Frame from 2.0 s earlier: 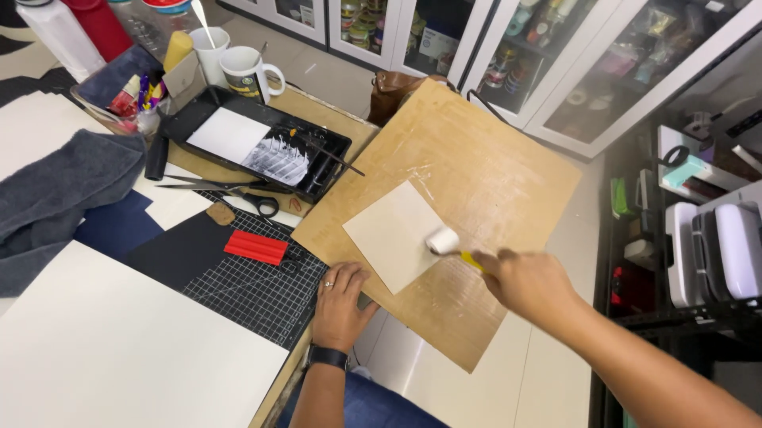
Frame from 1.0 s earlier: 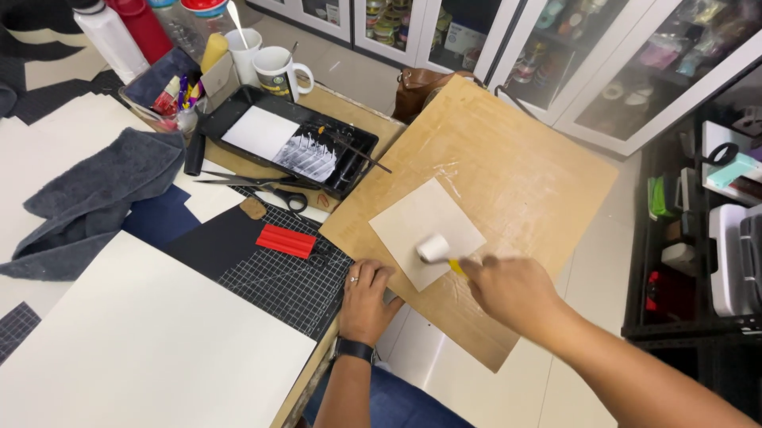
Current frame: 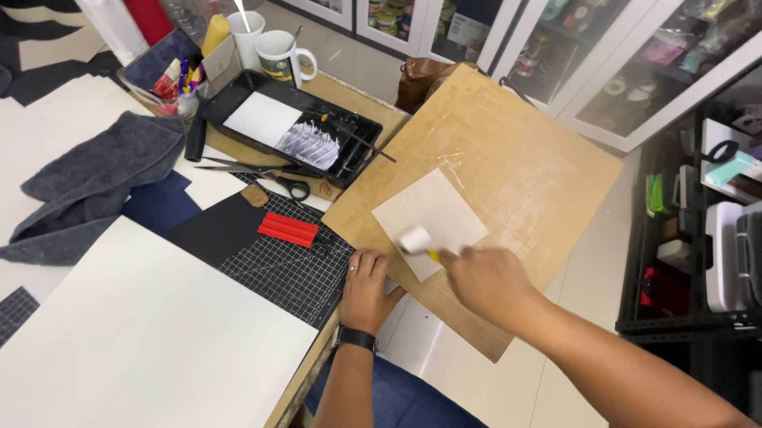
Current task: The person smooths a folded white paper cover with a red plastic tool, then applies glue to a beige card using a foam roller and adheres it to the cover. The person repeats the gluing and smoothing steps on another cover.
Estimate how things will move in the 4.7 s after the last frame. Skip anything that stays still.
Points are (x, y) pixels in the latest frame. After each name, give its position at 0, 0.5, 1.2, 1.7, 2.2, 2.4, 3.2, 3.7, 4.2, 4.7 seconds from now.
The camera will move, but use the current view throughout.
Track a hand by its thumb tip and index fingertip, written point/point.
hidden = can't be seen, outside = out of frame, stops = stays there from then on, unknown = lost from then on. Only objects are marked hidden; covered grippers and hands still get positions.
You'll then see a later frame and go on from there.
foam roller with yellow handle: (430, 252) (424, 251) (400, 226) (456, 264) (470, 269) (435, 199) (484, 227) (509, 242) (488, 224) (479, 234)
right hand: (452, 272)/(443, 258) (447, 270)/(438, 257) (427, 252)/(419, 238) (478, 285)/(472, 269) (494, 281)/(485, 268) (458, 225)/(453, 214) (506, 238)/(506, 235) (534, 258)/(526, 243) (518, 218)/(498, 218) (511, 229)/(485, 228)

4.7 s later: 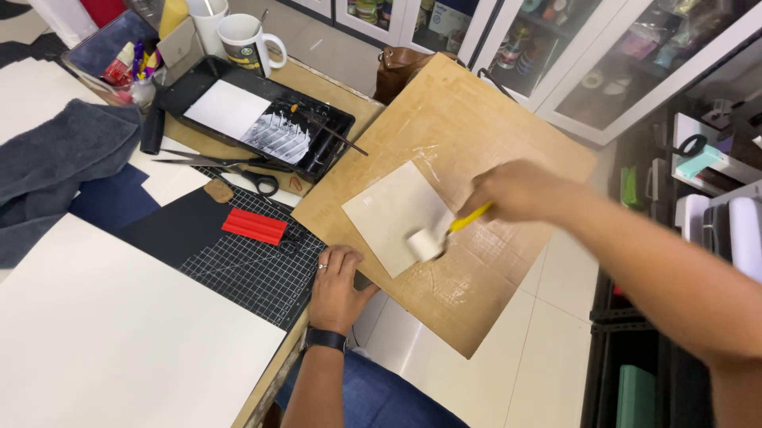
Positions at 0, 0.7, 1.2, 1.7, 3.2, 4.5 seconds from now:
foam roller with yellow handle: (452, 227) (428, 242) (448, 150) (410, 153) (440, 196) (404, 217)
right hand: (485, 222)/(459, 221) (467, 229)/(439, 227) (478, 146)/(457, 136) (428, 152)/(413, 139) (460, 228)/(456, 207) (419, 242)/(416, 222)

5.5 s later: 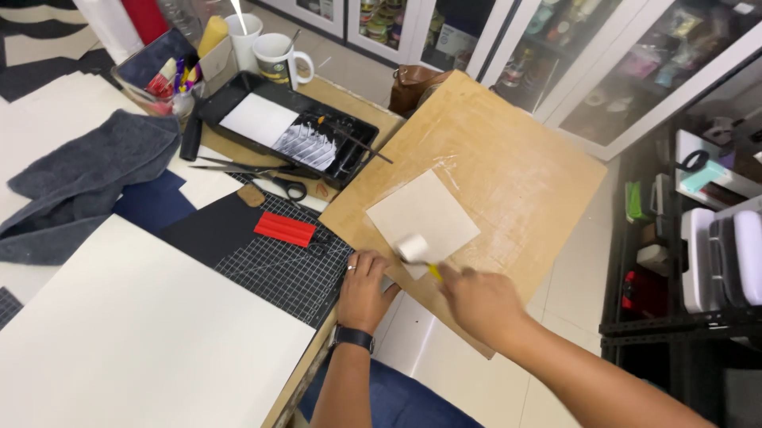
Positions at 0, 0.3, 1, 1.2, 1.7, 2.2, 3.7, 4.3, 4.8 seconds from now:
foam roller with yellow handle: (430, 266) (418, 257) (454, 299) (423, 216) (323, 160) stops
square beige card: (423, 222) (423, 222) (423, 222) (423, 222) (423, 222) (422, 225) (433, 207) (429, 213) (189, 355)
left hand: (396, 287)/(388, 265) (398, 287)/(381, 251) (399, 287)/(382, 241) (399, 284)/(381, 243) (393, 281)/(376, 244) (401, 276)/(384, 249) (404, 256)/(385, 222) (400, 273)/(365, 242) outside
right hand: (443, 287)/(442, 269) (435, 282)/(431, 266) (471, 317)/(464, 295) (440, 241)/(435, 218) (343, 167)/(346, 154) (481, 227)/(477, 219) (467, 221)/(477, 196) (460, 236)/(471, 207) (250, 346)/(238, 315)

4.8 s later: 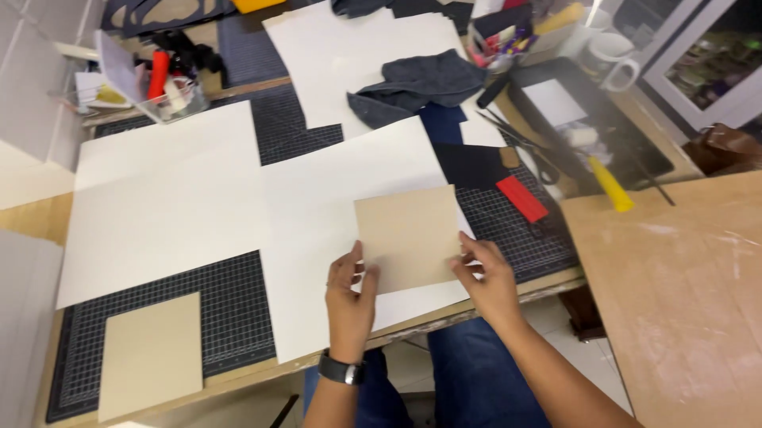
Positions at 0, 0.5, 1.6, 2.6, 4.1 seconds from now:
square beige card: (408, 239) (357, 230) stops
left hand: (374, 269)/(359, 242) (317, 248)/(312, 238) (319, 243)/(313, 236) (318, 242)/(312, 234) (317, 276)/(306, 253)
right hand: (455, 262)/(461, 235) (395, 233)/(400, 218) (392, 229)/(399, 217) (392, 227)/(399, 212) (413, 244)/(413, 225)

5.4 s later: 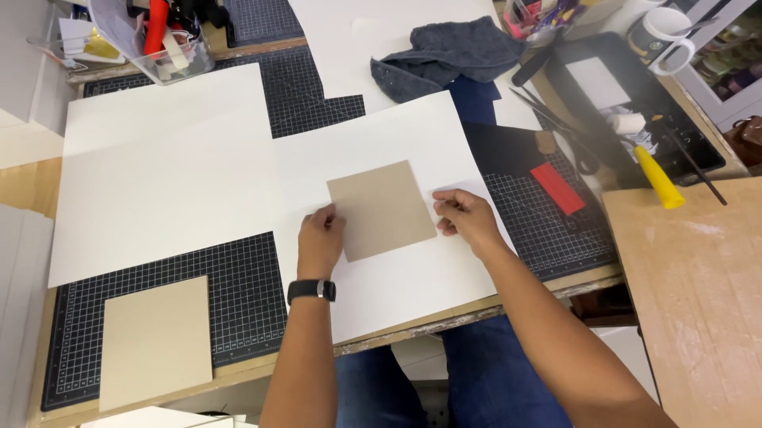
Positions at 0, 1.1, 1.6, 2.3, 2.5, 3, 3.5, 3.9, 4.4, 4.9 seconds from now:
square beige card: (382, 210) (382, 208) (384, 211) (384, 212) (380, 214) (405, 313) (403, 319) hidden hidden hidden
large white paper sheet: (389, 218) (389, 218) (389, 218) (389, 218) (394, 223) (409, 309) (384, 323) (409, 229) (390, 238) (385, 244)
left hand: (339, 218)/(332, 208) (335, 215)/(324, 192) (359, 243)/(346, 187) (303, 264)/(275, 238) (283, 369)/(266, 358) (332, 394)/(337, 381) outside (466, 270)/(468, 213) (391, 253)/(365, 214) (487, 262)/(458, 220)
right hand: (436, 208)/(435, 196) (420, 194)/(415, 172) (426, 253)/(395, 176) (409, 247)/(391, 174) (360, 231)/(362, 185) (393, 345)/(381, 295) (420, 335)/(404, 302) (430, 288)/(425, 276) (514, 226)/(514, 217) (542, 187)/(566, 167)

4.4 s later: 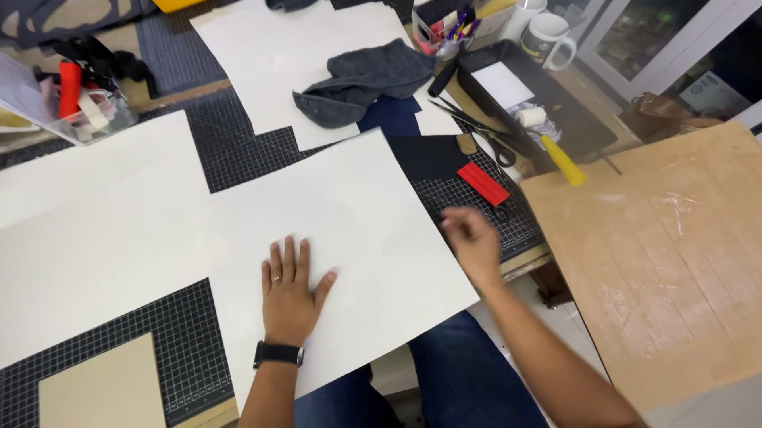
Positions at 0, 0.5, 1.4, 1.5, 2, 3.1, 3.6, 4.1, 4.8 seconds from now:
red plastic squeegee: (482, 184) (477, 175) (340, 191) (338, 191) (307, 212) (282, 251) (304, 314) (409, 253) (362, 197)
left hand: (335, 276)/(304, 244) (426, 266)/(394, 232) (319, 289)/(292, 261) (312, 289)/(287, 260) (313, 291)/(294, 263) (257, 288)/(244, 263) (263, 290)/(247, 267) (285, 286)/(266, 261) (343, 274)/(326, 245)
right hand: (445, 228)/(444, 219) (470, 186)/(487, 165) (350, 196)/(337, 188) (348, 202)/(337, 194) (318, 212)/(307, 211) (298, 258)/(289, 254) (320, 313)/(310, 311) (415, 261)/(410, 254) (363, 200)/(369, 193)

